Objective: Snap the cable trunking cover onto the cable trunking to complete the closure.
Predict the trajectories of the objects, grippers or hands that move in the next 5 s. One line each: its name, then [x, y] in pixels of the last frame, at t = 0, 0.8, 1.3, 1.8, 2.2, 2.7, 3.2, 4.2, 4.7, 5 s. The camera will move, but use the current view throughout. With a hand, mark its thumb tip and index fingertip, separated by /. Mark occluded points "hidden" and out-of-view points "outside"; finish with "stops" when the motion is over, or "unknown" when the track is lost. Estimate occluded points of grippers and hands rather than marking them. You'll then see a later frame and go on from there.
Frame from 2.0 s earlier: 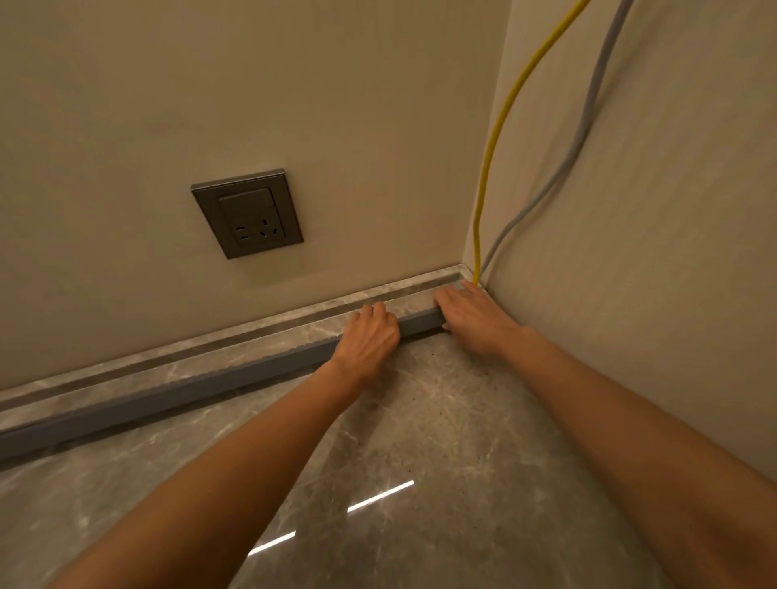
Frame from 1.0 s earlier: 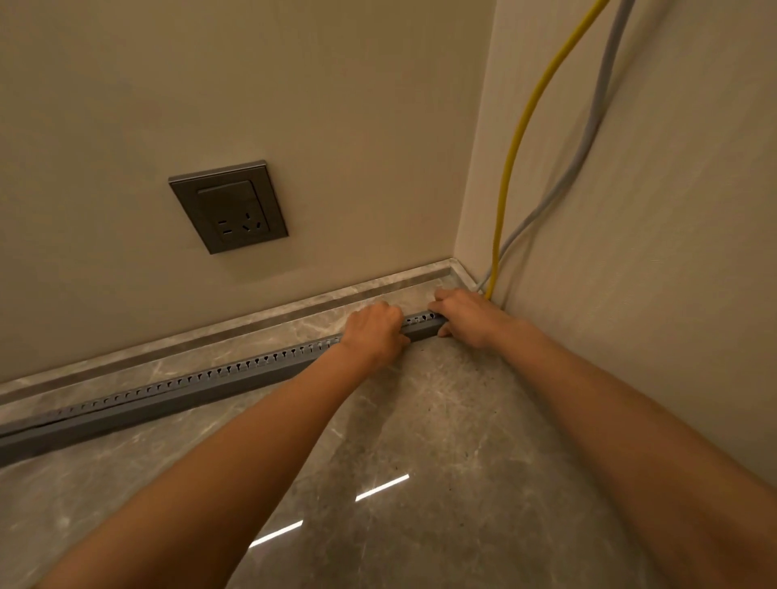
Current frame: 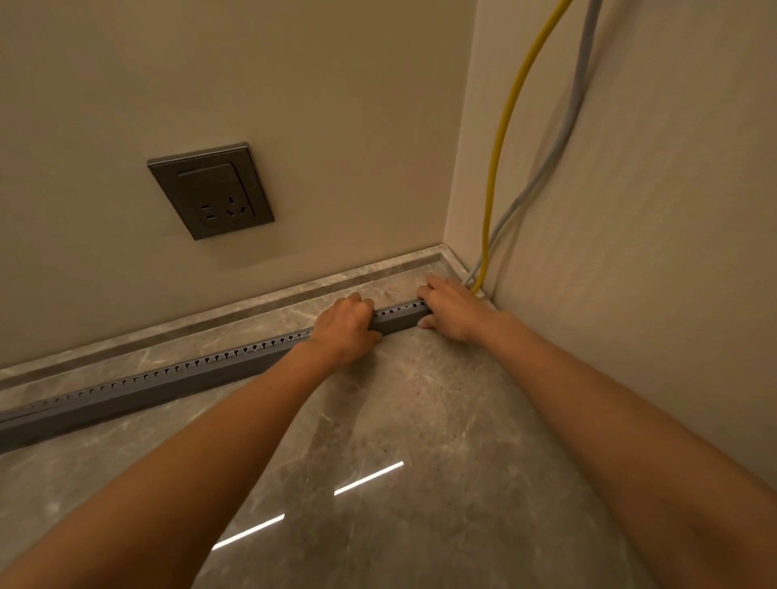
grey slotted cable trunking with cover: [218, 368] [147, 392] [145, 396] [134, 402] [130, 404] [114, 408] [31, 433] [17, 435] [23, 433] outside
left hand: [379, 329]/[369, 311] [288, 360]/[275, 339] [295, 357]/[288, 335] [285, 359]/[283, 342] [285, 358]/[282, 347] [268, 365]/[268, 346] [177, 402]/[175, 375] [162, 400]/[167, 378] [164, 397]/[168, 375] [108, 418]/[105, 400]
right hand: [417, 317]/[419, 295] [324, 352]/[330, 324] [316, 354]/[325, 329] [312, 352]/[321, 333] [312, 355]/[324, 338] [310, 357]/[314, 331] [215, 383]/[231, 355] [201, 393]/[217, 368] [199, 391]/[218, 363] [175, 402]/[199, 370]

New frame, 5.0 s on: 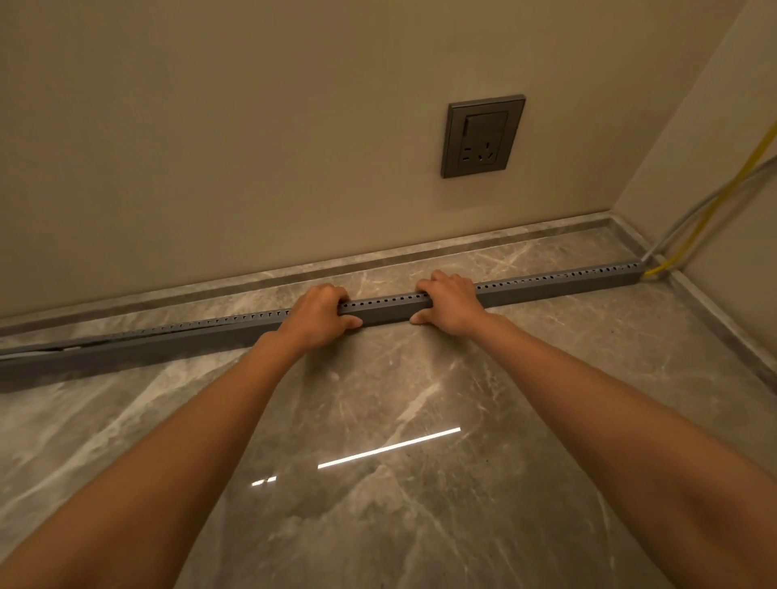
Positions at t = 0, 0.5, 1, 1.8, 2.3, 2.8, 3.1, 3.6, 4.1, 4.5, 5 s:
grey slotted cable trunking with cover: [273, 325] [270, 326] [271, 328] [278, 329] [288, 328] [263, 330] [251, 333] [242, 334] [248, 329] stops
left hand: [359, 318]/[347, 305] [335, 324]/[328, 306] [334, 323]/[329, 307] [296, 328]/[296, 318] [289, 333]/[287, 311] [237, 337]/[236, 323] [215, 339]/[220, 326] [208, 336]/[206, 325] [213, 333]/[209, 321] [231, 327]/[226, 322] [168, 339]/[166, 335]
right hand: [407, 313]/[415, 293] [352, 323]/[361, 301] [353, 324]/[358, 301] [315, 330]/[323, 306] [315, 331]/[323, 307] [276, 335]/[283, 309] [258, 336]/[268, 315] [230, 339]/[244, 313] [237, 337]/[249, 315] [256, 334]/[268, 315] [214, 345]/[232, 323]

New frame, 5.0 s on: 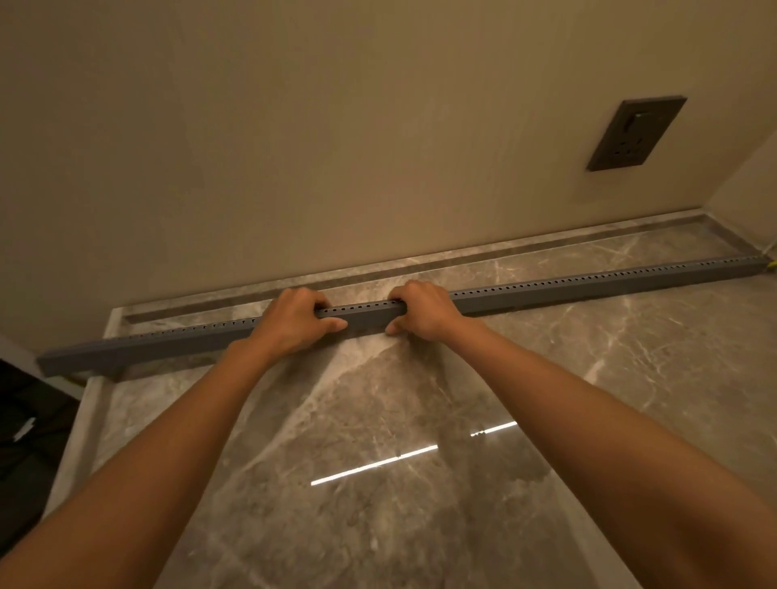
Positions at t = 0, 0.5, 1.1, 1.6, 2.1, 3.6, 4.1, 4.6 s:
grey slotted cable trunking with cover: [419, 310] [414, 311] [418, 312] [405, 315] [408, 315] [364, 324] [345, 326] [346, 328]
left hand: [344, 319]/[333, 316] [331, 321]/[319, 314] [330, 326]/[316, 327] [262, 339]/[257, 333] [263, 336]/[255, 329] [189, 354]/[195, 337] [101, 376]/[108, 349] [101, 364]/[106, 343]
right hand: [383, 326]/[388, 305] [341, 329]/[351, 310] [343, 333]/[350, 312] [279, 344]/[289, 324] [281, 344]/[291, 327] [198, 367]/[225, 351] [128, 370]/[160, 349] [127, 366]/[157, 348]

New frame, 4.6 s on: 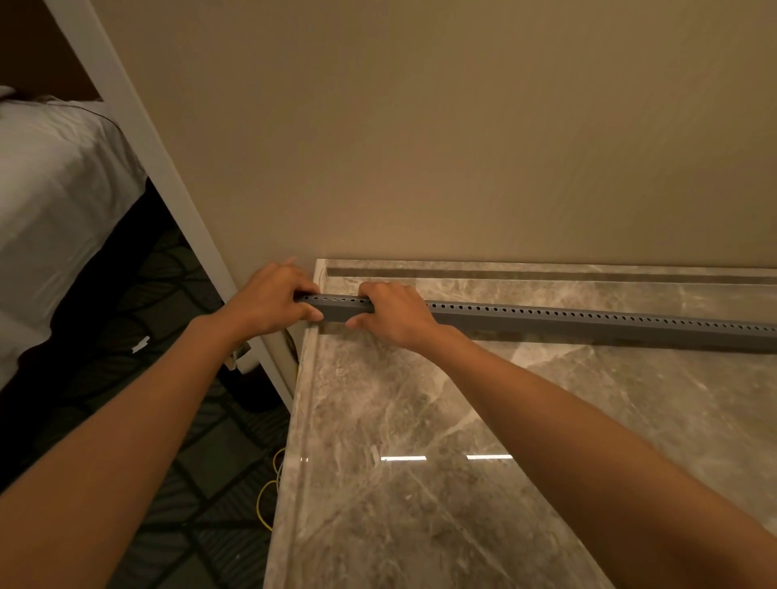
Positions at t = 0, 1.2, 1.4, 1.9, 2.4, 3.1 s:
grey slotted cable trunking with cover: [559, 324] [635, 322] [625, 321] [676, 326] [684, 307] [671, 285]
left hand: [322, 308]/[322, 289] [485, 317]/[480, 293] [564, 319]/[557, 302] [740, 326]/[723, 316] [721, 309]/[708, 307] [699, 305]/[699, 297]
right hand: [345, 314]/[362, 303] [611, 327]/[601, 296] [688, 332]/[678, 303] outside outside outside

